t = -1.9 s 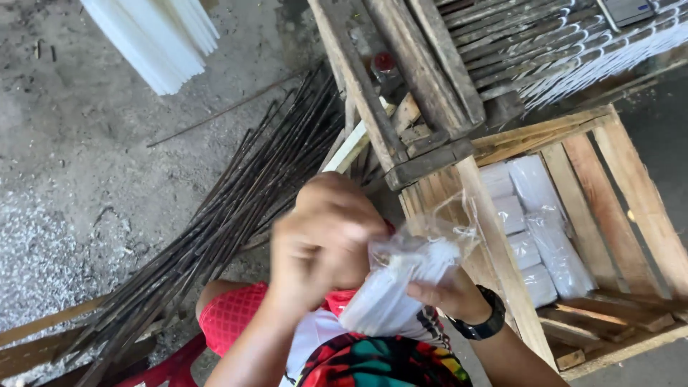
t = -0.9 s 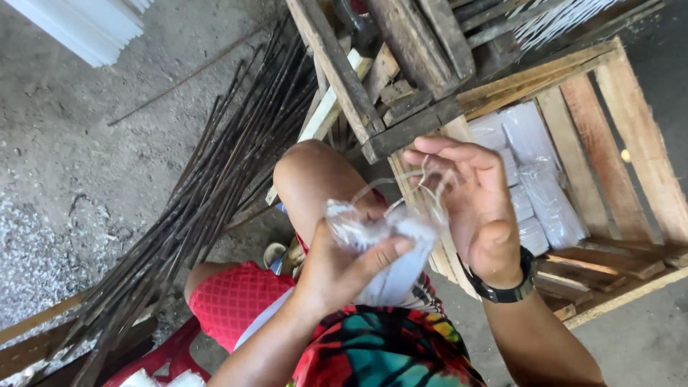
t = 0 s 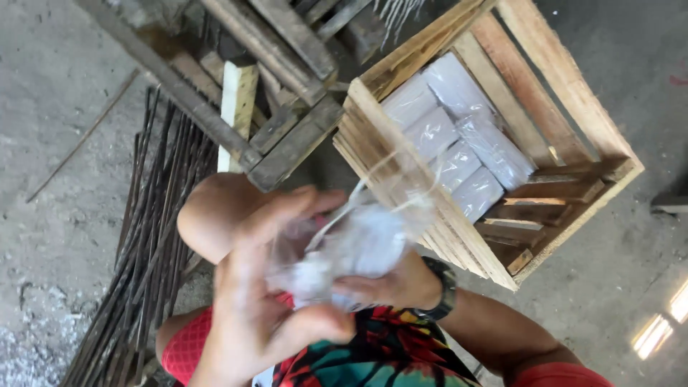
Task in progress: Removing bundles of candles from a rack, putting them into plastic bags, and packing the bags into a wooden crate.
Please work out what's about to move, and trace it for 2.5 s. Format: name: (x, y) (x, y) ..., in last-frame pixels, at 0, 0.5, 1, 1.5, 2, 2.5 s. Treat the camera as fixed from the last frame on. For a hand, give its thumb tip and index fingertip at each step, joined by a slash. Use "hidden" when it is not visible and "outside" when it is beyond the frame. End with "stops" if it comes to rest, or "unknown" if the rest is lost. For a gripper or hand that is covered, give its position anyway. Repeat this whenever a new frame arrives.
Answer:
clear bag filled with white candles: (355, 245) outside outside (533, 108) (511, 82) (422, 86)
left hand: (346, 332)/(300, 194) (354, 232)/(346, 197) (410, 177)/(408, 154) (378, 195)/(363, 170) (389, 190)/(370, 169) (392, 188)/(376, 164)
right hand: (337, 286)/(339, 218) outside (660, 113)/outside (527, 110)/(551, 92) (520, 79)/(527, 73) (415, 133)/(393, 103)

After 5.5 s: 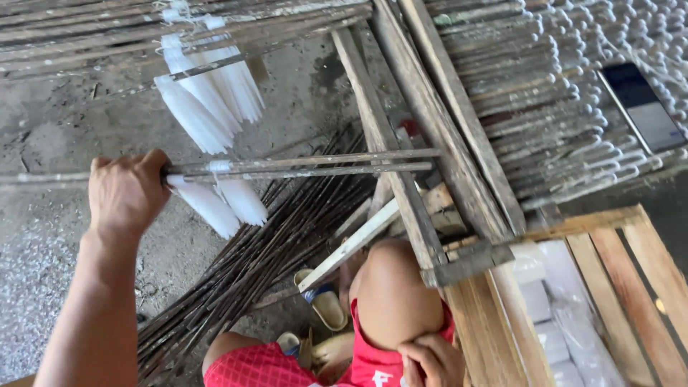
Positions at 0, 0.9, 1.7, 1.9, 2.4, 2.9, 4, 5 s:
thin wax-spotted rod: (231, 175) (146, 222) (208, 200) (207, 199) (190, 227) (233, 274) (205, 296) (246, 273)
thin wax-spotted rod: (231, 169) (163, 210) (214, 199) (213, 198) (201, 209) (235, 223) (199, 228) (236, 219)
thin wax-spotted rod: (231, 164) (88, 138) (133, 60) (133, 60) (133, 60) (133, 60) (133, 60) hidden
bundle of white candles: (206, 204) (213, 228) (207, 225) (218, 236) (209, 234) (244, 277) (304, 261) (304, 261)
bundle of white candles: (241, 196) (208, 244) (242, 199) (260, 213) (236, 229) (258, 259) (239, 246) (248, 244)
bundle of white candles: hidden (191, 132) (200, 96) stops
left hand: (165, 160)/(157, 181) (79, 150)/(30, 137) (157, 85)/(99, 45) (152, 143)/(159, 124) (134, 238)/(130, 222) (160, 304)/(160, 290) (186, 271)/(179, 243) (253, 256)/(252, 235)
right hand: (410, 346)/(400, 350) (334, 200)/(310, 188) (343, 176)/(330, 173) (345, 177)/(336, 176) (340, 180)/(334, 177) (369, 195)/(355, 189) (348, 191)/(338, 175) (324, 254)/(331, 231)

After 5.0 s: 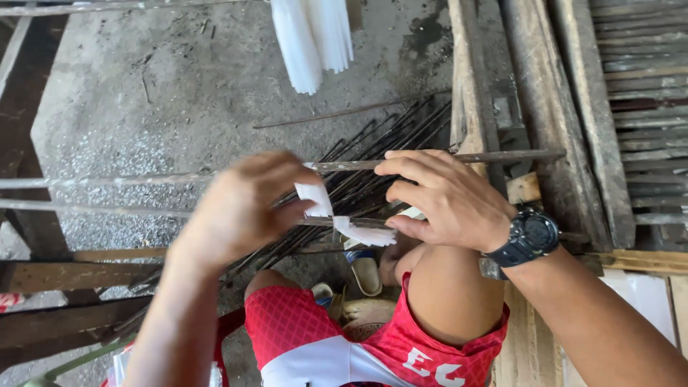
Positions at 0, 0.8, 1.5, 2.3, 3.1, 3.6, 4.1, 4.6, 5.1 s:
thin wax-spotted rod: (306, 220) (291, 220) (316, 209) stops
thin wax-spotted rod: (306, 168) (291, 180) (307, 178) stops
left hand: (319, 204)/(322, 184) (268, 191)/(273, 189) (115, 373)/(116, 377) outside outside outside outside outside outside

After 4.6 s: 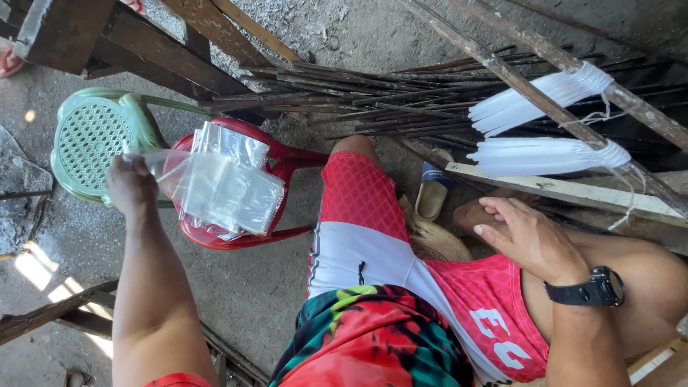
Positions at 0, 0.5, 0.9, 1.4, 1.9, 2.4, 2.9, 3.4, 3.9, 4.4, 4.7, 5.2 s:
bundle of white candles: (546, 156) (546, 156) (546, 156) (546, 156) (546, 156) (546, 156) (546, 156) (546, 156) (546, 156) (546, 156) (559, 161) (536, 182)
clear plastic bag: (183, 177) (132, 134) (270, 111) (454, 178) (458, 173) (507, 215) (505, 211) (496, 202) (502, 206) (544, 203) (541, 200) (518, 190)
left hand: (133, 154)/(136, 164) (78, 135)/(89, 149) (260, 151)/(274, 135) (435, 150)/(442, 161) (416, 135)/(408, 126) (513, 245)/(497, 220) (508, 230)/(497, 205) (484, 191)/(473, 195) (484, 203)/(472, 203) (575, 170)/(580, 129) (585, 189)/(585, 174) (559, 215)/(555, 203)
right hand: (481, 229)/(483, 201) (482, 231)/(482, 202) (459, 220)/(472, 168) (486, 222)/(488, 200) (534, 218)/(518, 214) (505, 218)/(504, 219) (494, 216)/(495, 211) (516, 217)/(521, 219) (516, 220)/(518, 219) (563, 206)/(569, 207) (559, 210)/(561, 208) (541, 191)/(541, 191)

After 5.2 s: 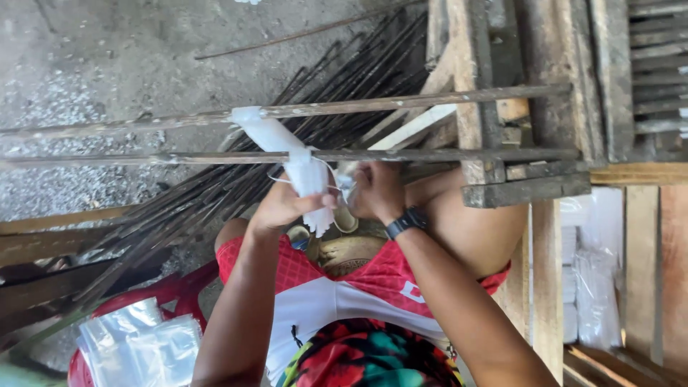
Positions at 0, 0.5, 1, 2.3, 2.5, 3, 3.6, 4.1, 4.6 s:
bundle of white candles: (310, 189) (306, 171) (289, 161) (281, 170) (272, 169) (265, 168) stops
bundle of white candles: (267, 131) (267, 131) (267, 131) (267, 131) (267, 131) (267, 131) (267, 131) (267, 131) (237, 145)
clear plastic bag: (345, 183) (338, 197) (331, 212) (302, 203) (297, 200) (288, 195) (288, 188) (291, 174) (288, 181)
left hand: (338, 200)/(333, 192) (326, 169)/(331, 161) (314, 150)/(310, 153) (285, 193)/(287, 188) (274, 195)/(273, 192) (271, 197)/(276, 200) (276, 206)/(280, 193) (241, 165)/(223, 146) (263, 131)/(254, 136)
right hand: (357, 172)/(360, 170) (335, 194)/(333, 195) (331, 200)/(321, 174) (315, 196)/(304, 172) (314, 190)/(306, 166) (307, 195)/(296, 189) (296, 207)/(296, 207) (302, 198)/(300, 199) (307, 195)/(306, 196)

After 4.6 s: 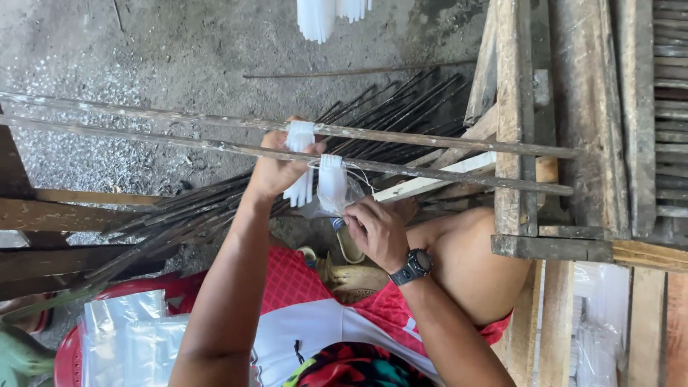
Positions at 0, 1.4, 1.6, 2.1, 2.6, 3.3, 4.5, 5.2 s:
thin wax-spotted rod: (296, 127) (279, 119) (250, 110) (226, 129) (226, 133) (232, 137) (243, 145) (259, 130)
bundle of white candles: (332, 184) (332, 184) (332, 184) (332, 184) (332, 184) (332, 184) (353, 185) (364, 176)
bundle of white candles: (300, 161) (296, 186) (289, 174) (288, 171) (288, 170) (292, 175) (311, 180) (321, 171)
clear plastic bag: (333, 201) (343, 204) (345, 204) (352, 209) (353, 206) (350, 203) (339, 198) (342, 190)
left hand: (325, 154)/(316, 156) (323, 187)/(321, 192) (317, 175)/(312, 174) (303, 151)/(297, 152) (300, 152)/(293, 152) (306, 155)/(297, 155) (309, 163)/(307, 136) (307, 136)/(307, 117)
right hand: (347, 217)/(346, 218) (342, 226)/(336, 220) (343, 230)/(341, 223) (350, 231)/(344, 224) (350, 241)/(341, 229) (349, 230)/(342, 225) (348, 203)/(339, 199) (356, 186)/(348, 177)

